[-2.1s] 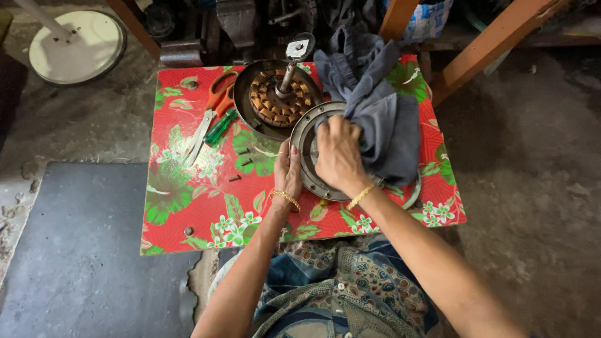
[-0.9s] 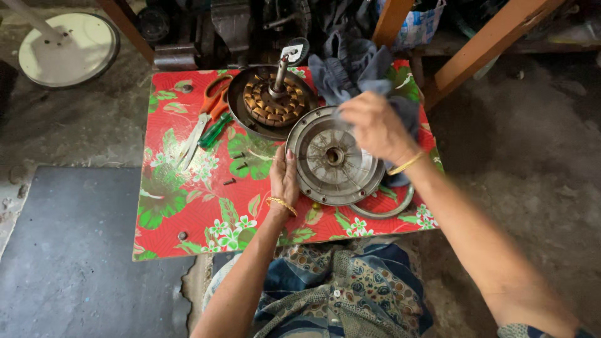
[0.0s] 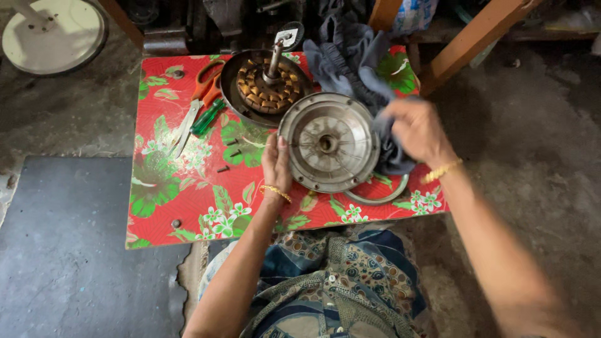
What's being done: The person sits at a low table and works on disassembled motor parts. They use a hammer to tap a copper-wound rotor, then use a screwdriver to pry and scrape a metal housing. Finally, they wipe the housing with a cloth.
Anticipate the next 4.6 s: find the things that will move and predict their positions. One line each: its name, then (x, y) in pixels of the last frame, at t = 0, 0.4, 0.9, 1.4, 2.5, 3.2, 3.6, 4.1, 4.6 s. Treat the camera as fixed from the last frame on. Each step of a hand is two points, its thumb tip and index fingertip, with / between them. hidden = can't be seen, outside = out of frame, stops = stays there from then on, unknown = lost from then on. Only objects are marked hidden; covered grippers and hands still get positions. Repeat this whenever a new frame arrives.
round silver metal motor cover: (329, 143) (329, 137) (329, 133) (321, 134) (328, 137) (332, 138) (336, 137) (339, 139) (358, 86)
blue-grey cloth: (366, 84) (379, 77) (378, 76) (370, 93) (369, 91) (372, 92) (383, 90) (400, 116) (400, 116)
left hand: (282, 137)/(287, 129) (278, 135)/(282, 119) (281, 132)/(291, 134) (283, 134)/(291, 131) (292, 134)/(299, 131) (294, 134)/(299, 141) (292, 133)/(299, 140) (293, 133)/(303, 133) (288, 134)/(303, 131)
right hand: (399, 127)/(384, 125) (378, 110)/(379, 96) (395, 101)/(398, 86) (324, 139)/(321, 129) (349, 144)/(332, 136) (350, 151)/(336, 145) (419, 86)/(431, 65) (364, 93)/(367, 95) (411, 78)/(398, 88)

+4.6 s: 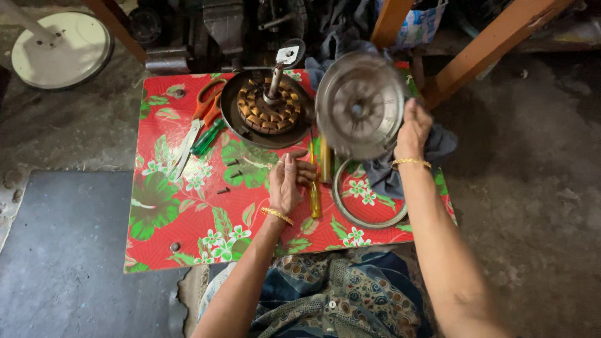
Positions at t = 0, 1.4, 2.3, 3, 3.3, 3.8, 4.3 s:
round silver metal motor cover: (360, 106) (369, 93) stops
copper-wound rotor in dark round housing: (269, 107) (269, 112) (283, 136) stops
silver metal ring: (372, 192) (368, 192) (373, 194) (351, 183) (339, 191) (339, 194) (289, 99)
left hand: (289, 157)/(304, 153) (266, 148)/(249, 128) (258, 169)/(258, 157) (319, 181)/(313, 176) (318, 174)/(316, 169) (314, 186)/(304, 178) (250, 80)/(246, 82)
right hand: (413, 100)/(400, 109) (334, 211)/(345, 202) (397, 181)/(394, 191) (344, 189)/(345, 191) (352, 199)/(359, 191) (357, 208)/(375, 188) (327, 103)/(334, 83)

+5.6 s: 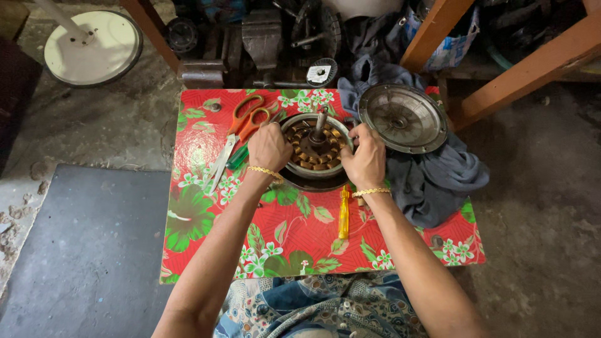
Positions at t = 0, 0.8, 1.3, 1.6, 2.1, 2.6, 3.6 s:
silver metal ring: (316, 145) (317, 156) (320, 158) (319, 154) (320, 158) (318, 156) (316, 154)
wooden-handled hammer: (351, 125) (351, 125) (351, 125) (351, 125) (351, 125) (351, 125) (366, 145)
left hand: (281, 140)/(275, 139) (285, 146)/(279, 139) (262, 159)/(261, 141) (271, 160)/(277, 153) (286, 160)/(271, 152) (283, 161)/(267, 157) (272, 164)/(269, 156)
right hand: (345, 147)/(353, 137) (339, 170)/(352, 154) (324, 194)/(355, 154) (324, 193)/(355, 154) (318, 196)/(358, 157) (357, 161)/(356, 147) (365, 165)/(372, 167)

